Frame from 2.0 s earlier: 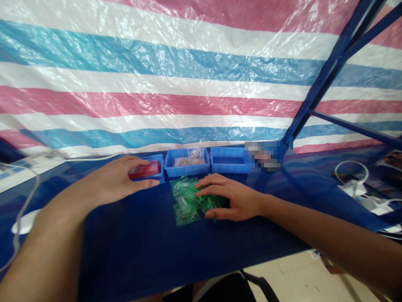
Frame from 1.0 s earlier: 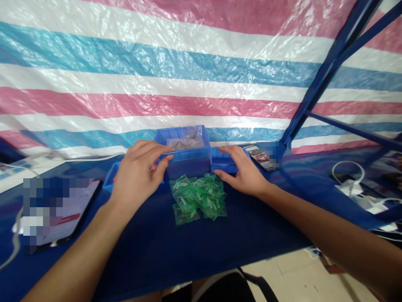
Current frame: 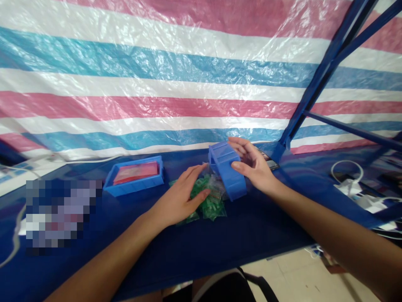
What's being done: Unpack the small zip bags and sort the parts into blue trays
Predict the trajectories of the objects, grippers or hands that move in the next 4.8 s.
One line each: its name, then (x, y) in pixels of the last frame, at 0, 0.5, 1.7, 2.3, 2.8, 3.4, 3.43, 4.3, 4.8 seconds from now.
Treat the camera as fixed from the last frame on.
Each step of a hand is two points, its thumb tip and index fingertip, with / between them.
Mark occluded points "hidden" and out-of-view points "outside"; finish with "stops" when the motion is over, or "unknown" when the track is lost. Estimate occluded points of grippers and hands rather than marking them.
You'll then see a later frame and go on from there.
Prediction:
blue plastic tray: (227, 170) (214, 177) (213, 147) (189, 150) (194, 154) (188, 156) (188, 156) (188, 164) (186, 165)
blue plastic tray: (227, 159) (227, 159) hidden (231, 157) (233, 152) (231, 153) (231, 153) (229, 160) (226, 160)
bunch of small clear zip bags: (215, 184) hidden (233, 188) stops
stack of pink zip bags: (136, 173) (136, 173) (136, 173) (136, 173) (136, 173) (136, 173) (136, 173) (136, 173) (144, 170)
left hand: (210, 190)/(211, 166) (208, 196)/(213, 186) (201, 176)/(201, 165) (182, 159)/(186, 157) (185, 166)/(194, 161) (175, 166)/(181, 162) (175, 166)/(181, 162) (177, 168)/(180, 160) (149, 166)/(135, 165)
right hand: (233, 165)/(229, 141) (211, 192)/(205, 159) (227, 160)/(239, 124) (231, 161)/(226, 159) (235, 153)/(231, 150) (228, 158)/(223, 155) (228, 158)/(223, 155) (224, 166)/(220, 162) (224, 164)/(221, 159)

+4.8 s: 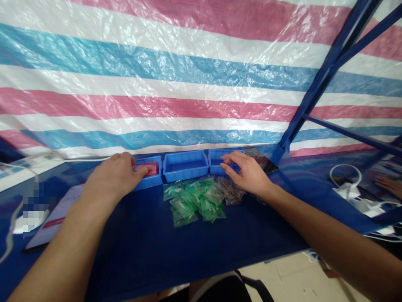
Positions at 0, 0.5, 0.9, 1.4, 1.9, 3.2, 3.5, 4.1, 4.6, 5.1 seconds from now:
stack of pink zip bags: (143, 169) (142, 169) (140, 165) (136, 158) (136, 163) hidden (155, 215) (160, 219) stops
left hand: (149, 166)/(134, 164) (152, 168)/(134, 153) (148, 165)/(131, 137) (142, 159)/(119, 125) (143, 159)/(112, 147) unknown
right hand: (224, 166)/(221, 161) (223, 164)/(221, 161) (225, 162)/(222, 159) (225, 162)/(223, 159) (225, 163)/(223, 159) (225, 162)/(223, 159) (225, 162)/(223, 159) (228, 163)/(223, 159) (227, 170)/(217, 166) (224, 172)/(220, 169)

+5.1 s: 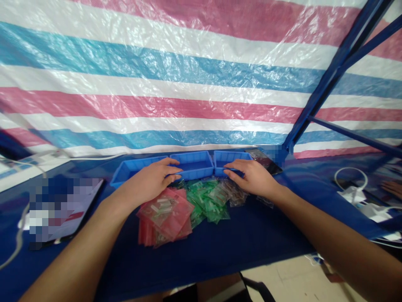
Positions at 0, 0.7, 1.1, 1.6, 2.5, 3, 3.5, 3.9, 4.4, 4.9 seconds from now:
small clear zip bag: hidden hidden hidden hidden (230, 193) (201, 173) (203, 177) (204, 177) (204, 186) (203, 176)
left hand: (179, 174)/(183, 175) (178, 174)/(177, 170) (172, 156)/(171, 157) (167, 164)/(173, 167) (166, 172)/(173, 176) (212, 181)/(212, 150) (198, 186)/(207, 165) (198, 189)/(205, 179) (200, 191)/(205, 181) (194, 184)/(202, 179)
right hand: (226, 172)/(222, 170) (225, 172)/(217, 163) (224, 172)/(215, 164) (218, 209)/(212, 188) (219, 209)/(223, 203) (203, 172)/(212, 176) (208, 184)/(208, 177) (213, 183)/(209, 180) (209, 193)/(207, 185) (215, 181)/(208, 177)

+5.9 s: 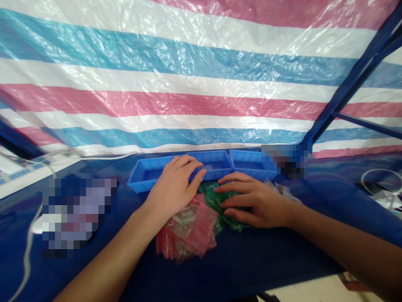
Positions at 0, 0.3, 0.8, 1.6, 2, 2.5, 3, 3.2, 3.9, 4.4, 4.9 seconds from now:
small green zip bag: hidden (218, 184) (225, 178) (234, 183) (230, 177) (232, 182) (226, 173) (225, 175) (165, 163) (176, 171) hidden
left hand: (205, 171)/(206, 167) (210, 173)/(212, 167) (217, 187)/(226, 176) (219, 188)/(230, 183) (220, 188)/(231, 172) (219, 187)/(231, 177) (223, 191)/(229, 174) (218, 187)/(228, 175) (165, 156)/(165, 152) (179, 166)/(176, 163) (204, 177)/(207, 175)
right hand: (230, 213)/(222, 210) (235, 192)/(219, 188) (240, 179)/(229, 170) (240, 175)/(233, 175) (236, 182)/(238, 185) (249, 169)/(251, 186) (242, 184)/(233, 178) (244, 181)/(232, 173) (248, 176)/(232, 175) (231, 234)/(222, 208) (231, 253)/(214, 221)

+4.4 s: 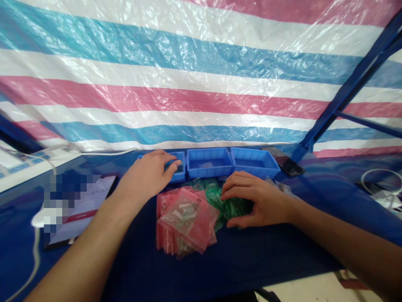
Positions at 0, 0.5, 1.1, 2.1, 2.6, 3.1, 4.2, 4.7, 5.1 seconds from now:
pink zip bag with metal parts: (190, 218) (190, 218) (210, 200) (223, 164) (215, 167) (230, 157) (249, 158) (253, 158) (253, 158)
left hand: (179, 162)/(176, 160) (205, 173)/(208, 172) (220, 190)/(224, 179) (208, 163)/(205, 150) (213, 171)/(219, 166) (215, 170)/(211, 145) (209, 164)/(207, 155) (212, 175)/(212, 175) (210, 181)/(212, 181)
right hand: (231, 230)/(222, 204) (231, 249)/(214, 217) (238, 209)/(225, 187) (241, 177)/(232, 160) (241, 205)/(226, 177) (248, 165)/(240, 155) (255, 149)/(257, 151) (240, 173)/(236, 170) (230, 242)/(216, 210)

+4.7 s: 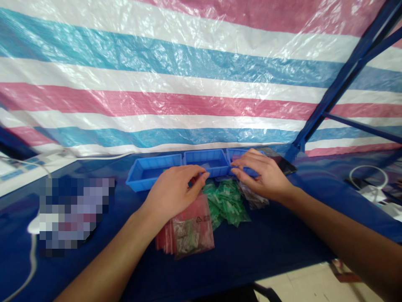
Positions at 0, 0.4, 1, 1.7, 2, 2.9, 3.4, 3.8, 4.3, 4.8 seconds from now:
small green zip bag: hidden hidden (225, 190) (227, 181) (221, 179) (225, 175) (227, 180) (228, 177) (229, 176) (211, 159)
left hand: (208, 177)/(209, 177) (207, 182)/(209, 182) (216, 187)/(218, 183) (221, 184)/(223, 158) (214, 175)/(221, 167) (225, 184)/(221, 170) (222, 189)/(229, 174) (224, 183)/(224, 182) (223, 188)/(232, 177) (206, 166)/(201, 152)
right hand: (235, 173)/(232, 170) (227, 240)/(214, 209) (225, 196)/(221, 190) (232, 177)/(227, 169) (233, 179)/(227, 172) (231, 187)/(231, 174) (233, 181)/(232, 170) (235, 185)/(232, 180) (236, 172)/(241, 185) (236, 166)/(227, 172)

